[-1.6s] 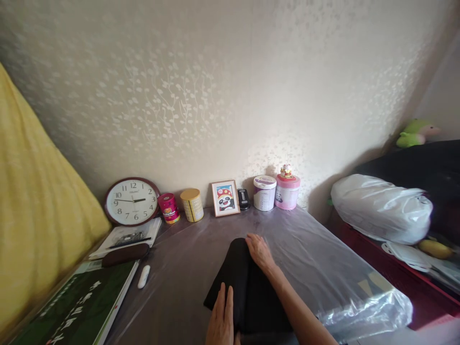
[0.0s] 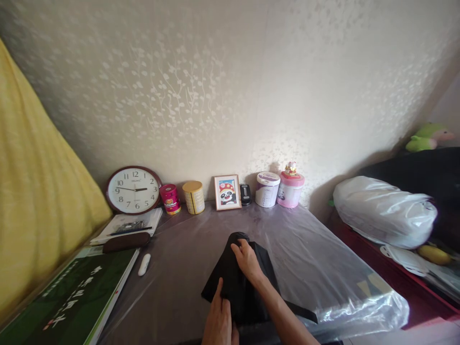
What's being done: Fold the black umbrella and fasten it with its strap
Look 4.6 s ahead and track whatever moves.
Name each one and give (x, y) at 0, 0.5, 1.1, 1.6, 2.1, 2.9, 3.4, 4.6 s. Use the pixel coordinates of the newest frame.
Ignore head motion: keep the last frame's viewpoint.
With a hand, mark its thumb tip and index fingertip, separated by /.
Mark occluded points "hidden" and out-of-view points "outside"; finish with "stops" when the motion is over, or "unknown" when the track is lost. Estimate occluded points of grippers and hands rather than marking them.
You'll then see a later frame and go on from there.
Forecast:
left hand: (225, 330)/(230, 293) (220, 322)/(217, 297) (220, 316)/(237, 284) (219, 321)/(234, 283) (218, 327)/(229, 282) (222, 323)/(227, 279) (224, 326)/(230, 279) (215, 327)/(215, 294)
right hand: (234, 243)/(234, 241) (227, 251)/(223, 254) (231, 258)/(225, 258) (229, 259)/(224, 261) (241, 233)/(237, 232) (267, 253)/(267, 257) (264, 250)/(265, 262) (225, 247)/(221, 251)

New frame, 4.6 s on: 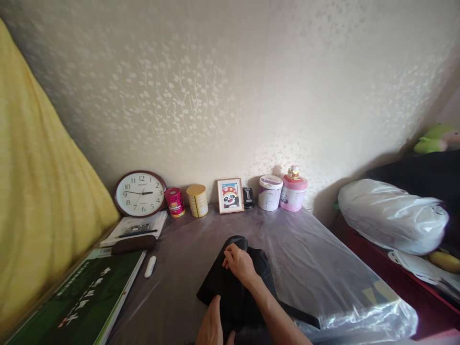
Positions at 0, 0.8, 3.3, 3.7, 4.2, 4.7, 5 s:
left hand: (218, 331)/(219, 297) (218, 311)/(231, 286) (224, 319)/(220, 282) (226, 323)/(219, 284) (226, 326)/(221, 286) (227, 329)/(226, 289) (222, 325)/(214, 295)

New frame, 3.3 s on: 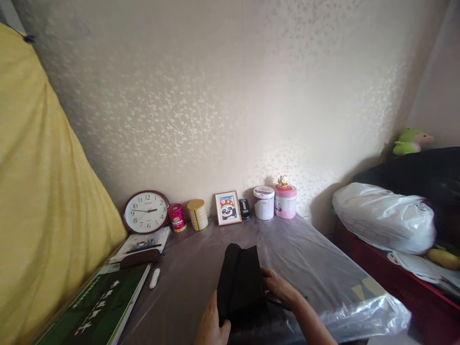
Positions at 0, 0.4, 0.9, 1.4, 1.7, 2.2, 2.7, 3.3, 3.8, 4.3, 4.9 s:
left hand: (221, 322)/(218, 288) (223, 326)/(216, 291) (223, 329)/(218, 292) (224, 332)/(223, 295) (219, 329)/(212, 302) (221, 320)/(231, 292) (228, 322)/(226, 294) (225, 335)/(226, 290) (223, 343)/(225, 291) (222, 344)/(225, 292) (220, 343)/(222, 308)

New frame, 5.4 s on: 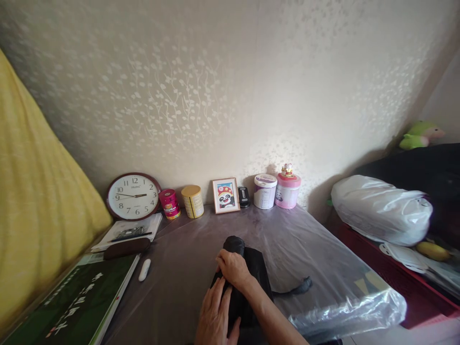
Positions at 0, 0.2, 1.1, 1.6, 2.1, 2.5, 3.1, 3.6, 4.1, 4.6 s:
left hand: (228, 314)/(230, 287) (225, 317)/(228, 286) (215, 332)/(223, 284) (219, 329)/(225, 283) (219, 328)/(225, 284) (221, 329)/(224, 284) (221, 332)/(227, 292) (219, 325)/(212, 288) (228, 319)/(225, 286) (216, 330)/(220, 286)
right hand: (219, 257)/(217, 262) (217, 266)/(214, 271) (231, 235)/(227, 238) (249, 247)/(245, 241) (263, 257)/(260, 259) (251, 253)/(248, 257) (229, 251)/(229, 248) (222, 255)/(219, 258) (220, 260)/(217, 262) (221, 269)/(216, 272)

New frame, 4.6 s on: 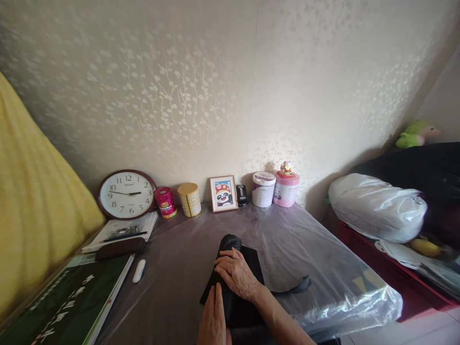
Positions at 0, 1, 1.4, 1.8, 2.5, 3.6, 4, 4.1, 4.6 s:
left hand: (214, 332)/(218, 287) (216, 329)/(219, 284) (220, 326)/(219, 284) (218, 333)/(219, 285) (216, 335)/(216, 286) (221, 319)/(224, 286) (216, 320)/(218, 285) (216, 322)/(218, 283) (213, 328)/(215, 284)
right hand: (219, 269)/(214, 273) (243, 242)/(238, 238) (262, 254)/(257, 256) (252, 257)/(251, 256) (228, 251)/(227, 246) (217, 269)/(211, 267) (214, 274)/(209, 275) (216, 268)/(210, 271) (223, 239)/(219, 240)

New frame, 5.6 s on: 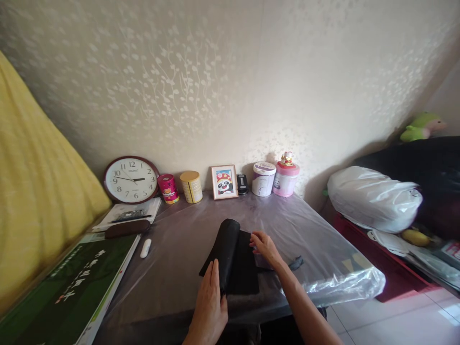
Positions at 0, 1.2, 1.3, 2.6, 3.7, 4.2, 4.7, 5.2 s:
right hand: (253, 235)/(250, 234) (228, 237)/(228, 229) (227, 237)/(227, 230) (210, 249)/(205, 252) (209, 249)/(202, 249) (215, 238)/(209, 241) (233, 220)/(232, 217) (241, 236)/(240, 233)

